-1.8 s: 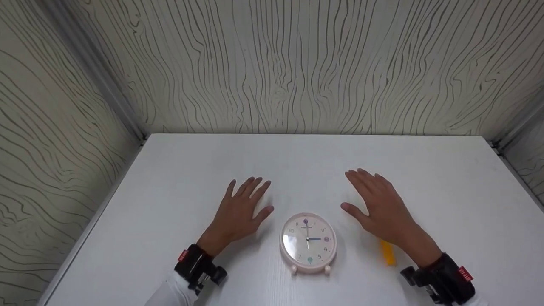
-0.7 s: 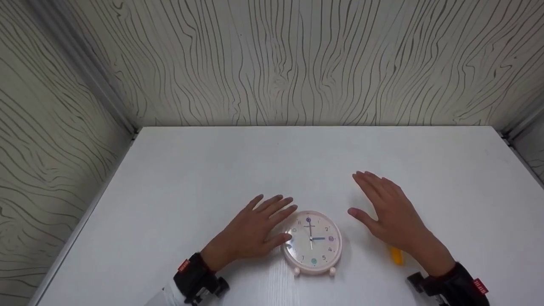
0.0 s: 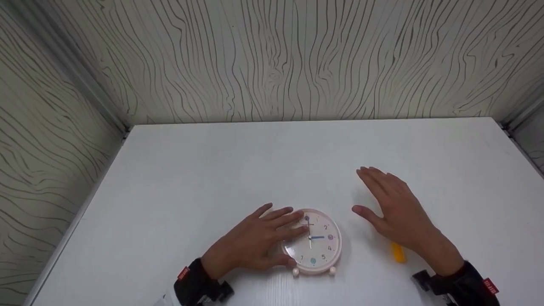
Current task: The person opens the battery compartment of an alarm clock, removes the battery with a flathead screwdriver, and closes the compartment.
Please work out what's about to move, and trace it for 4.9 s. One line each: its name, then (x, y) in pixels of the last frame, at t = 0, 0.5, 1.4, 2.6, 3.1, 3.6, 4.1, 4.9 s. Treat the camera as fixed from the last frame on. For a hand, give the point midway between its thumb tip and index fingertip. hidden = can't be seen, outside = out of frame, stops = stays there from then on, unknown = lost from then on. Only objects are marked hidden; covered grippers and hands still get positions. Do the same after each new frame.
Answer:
pink round alarm clock: (311, 241) (311, 241) (311, 242) (310, 242) (308, 241) (312, 235) (318, 229) (317, 226)
left hand: (310, 253) (310, 255) (314, 256) (339, 261) (337, 258) (335, 245) (333, 234) (325, 226)

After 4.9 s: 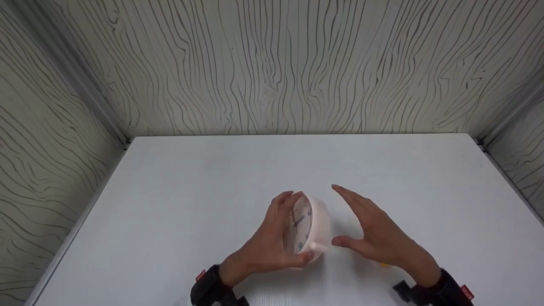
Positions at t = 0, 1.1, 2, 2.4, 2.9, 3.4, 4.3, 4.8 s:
right hand: (340, 222) (326, 243) (329, 246) (327, 245) (329, 244) (331, 242) stops

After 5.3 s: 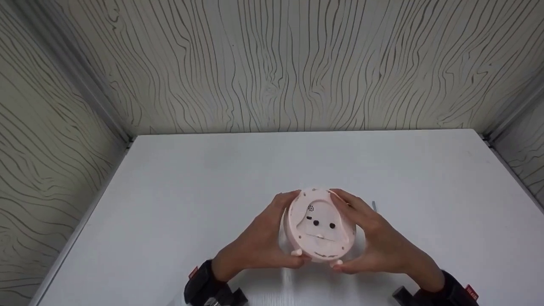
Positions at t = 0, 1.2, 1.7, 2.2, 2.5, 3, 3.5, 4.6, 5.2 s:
pink round alarm clock: (320, 225) (322, 230) (321, 232) (319, 234) (318, 236) (318, 240) stops
small pink battery cover: (320, 235) (322, 237) (321, 239) (319, 241) (317, 242) (316, 246) stops
left hand: (312, 231) (313, 236) (313, 240) (313, 242) (311, 244) (312, 247) stops
right hand: (336, 238) (337, 239) (336, 242) (334, 243) (332, 244) (329, 249) (329, 253) stops

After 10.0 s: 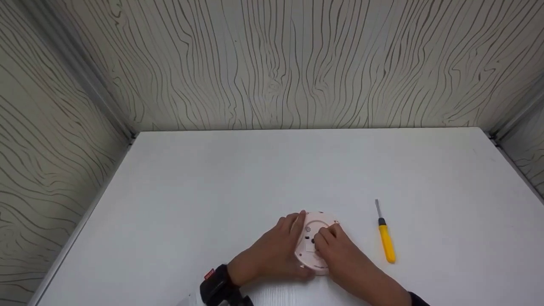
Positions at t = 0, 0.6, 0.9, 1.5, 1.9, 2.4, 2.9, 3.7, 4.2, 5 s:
small pink battery cover: (314, 248) (313, 248) (313, 248) (314, 247) (313, 246) (314, 247) (318, 241) (344, 226) (347, 224) hidden
right hand: (324, 260) (324, 258) (325, 258) (326, 259) (324, 258) (325, 258) (328, 253) (358, 238) (361, 236) unknown

